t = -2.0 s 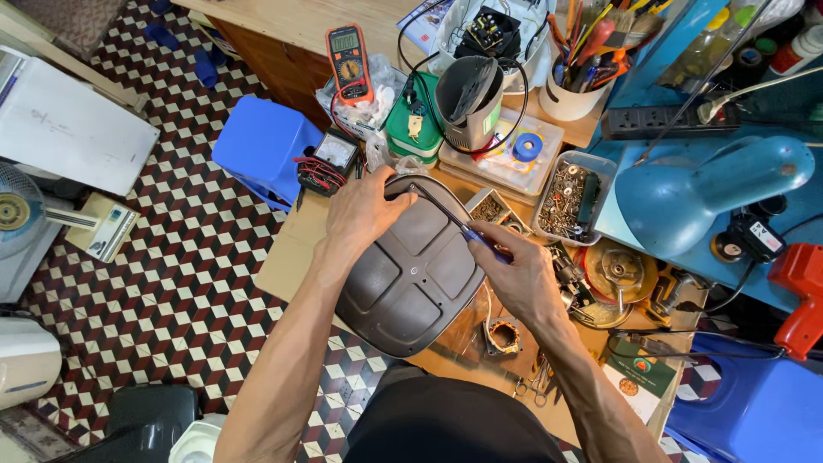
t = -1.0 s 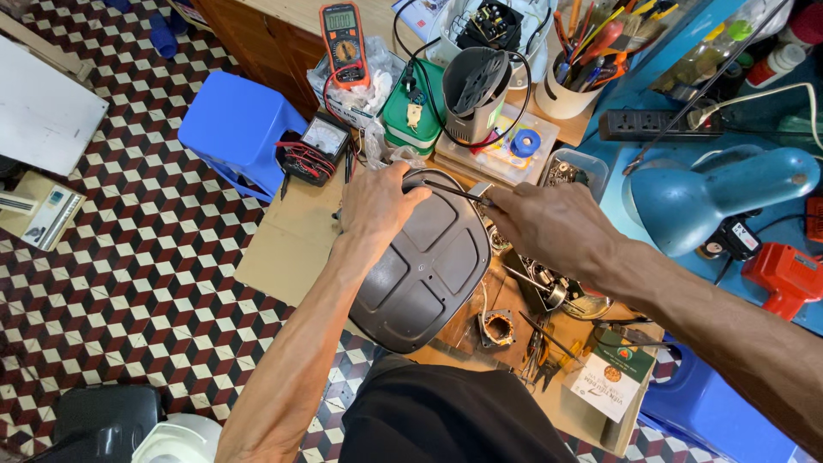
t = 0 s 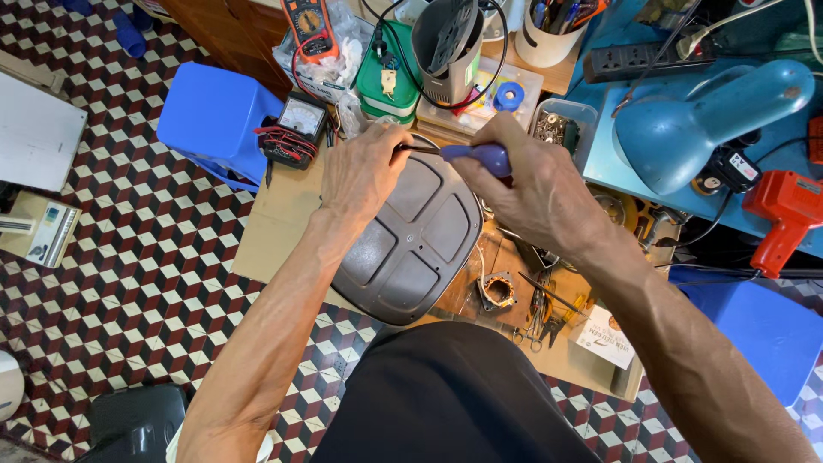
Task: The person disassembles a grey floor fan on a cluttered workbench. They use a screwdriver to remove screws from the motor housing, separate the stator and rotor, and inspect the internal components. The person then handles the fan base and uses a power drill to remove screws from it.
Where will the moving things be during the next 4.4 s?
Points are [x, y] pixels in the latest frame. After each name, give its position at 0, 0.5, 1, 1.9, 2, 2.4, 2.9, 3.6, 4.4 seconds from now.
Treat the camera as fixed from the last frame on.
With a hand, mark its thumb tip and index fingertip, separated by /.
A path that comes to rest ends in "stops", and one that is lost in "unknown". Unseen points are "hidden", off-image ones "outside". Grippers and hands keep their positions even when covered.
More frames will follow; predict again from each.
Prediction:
left hand: [408, 150]/[401, 141] [403, 161]/[394, 123] [403, 157]/[396, 146] [405, 171]/[398, 134] [406, 170]/[397, 135] [405, 170]/[398, 138] [410, 170]/[403, 140] stops
right hand: [456, 167]/[479, 144] [455, 173]/[462, 133] [465, 155]/[498, 141] [474, 171]/[503, 138] [478, 169]/[501, 154] [497, 159]/[515, 138] [484, 164]/[510, 139] [485, 185]/[480, 148] [489, 179]/[497, 146]

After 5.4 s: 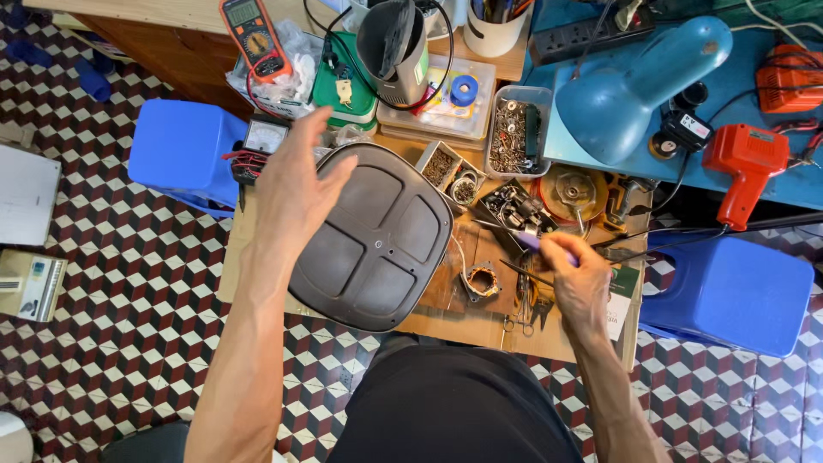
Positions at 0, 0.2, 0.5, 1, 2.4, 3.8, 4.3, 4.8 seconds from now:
purple-handled screwdriver: [525, 238] [518, 278] [500, 270] [487, 208] stops
yellow and black cordless drill: [621, 197] [621, 197] [621, 197] [621, 197] [779, 248] outside outside outside
left hand: [350, 161]/[320, 113] [278, 201]/[247, 183] [462, 297]/[465, 283] [515, 322]/[518, 325] [585, 360]/[582, 340] outside unknown
right hand: [547, 243]/[545, 236] [537, 281]/[535, 278] [517, 291]/[519, 278] [609, 340]/[584, 337] [701, 247]/[689, 248] outside outside outside

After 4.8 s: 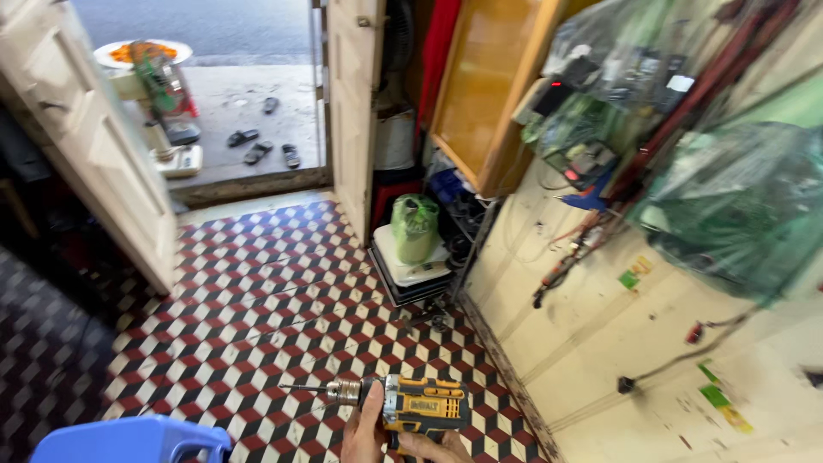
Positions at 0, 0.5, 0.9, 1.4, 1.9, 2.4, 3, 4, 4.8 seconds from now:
yellow and black cordless drill: [418, 406] outside outside outside outside outside stops
left hand: [372, 389]/[387, 389] outside outside outside outside outside unknown
right hand: [391, 449]/[388, 436] outside outside outside outside outside outside unknown

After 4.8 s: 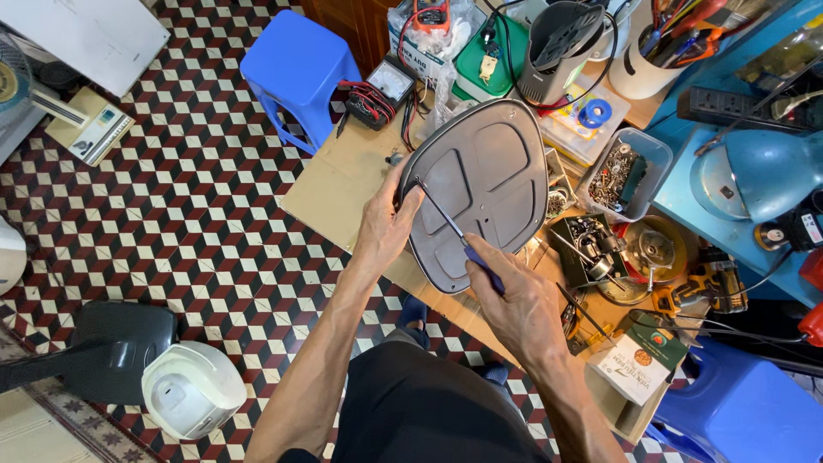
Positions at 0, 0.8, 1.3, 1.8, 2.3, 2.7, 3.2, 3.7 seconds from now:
purple-handled screwdriver: [469, 250] [482, 236] [478, 207] [480, 201] [465, 194] [467, 201] [471, 195] [473, 200]
grey fan base: [473, 197] [474, 196] [464, 195] [464, 188] [459, 179] [462, 185] stops
right hand: [471, 268]/[471, 235] [479, 218]/[465, 223] [475, 211]/[480, 176] [504, 213]/[530, 181] [491, 200]/[508, 195] [487, 204]/[513, 198] [488, 210]/[513, 196] [483, 219]/[513, 199]

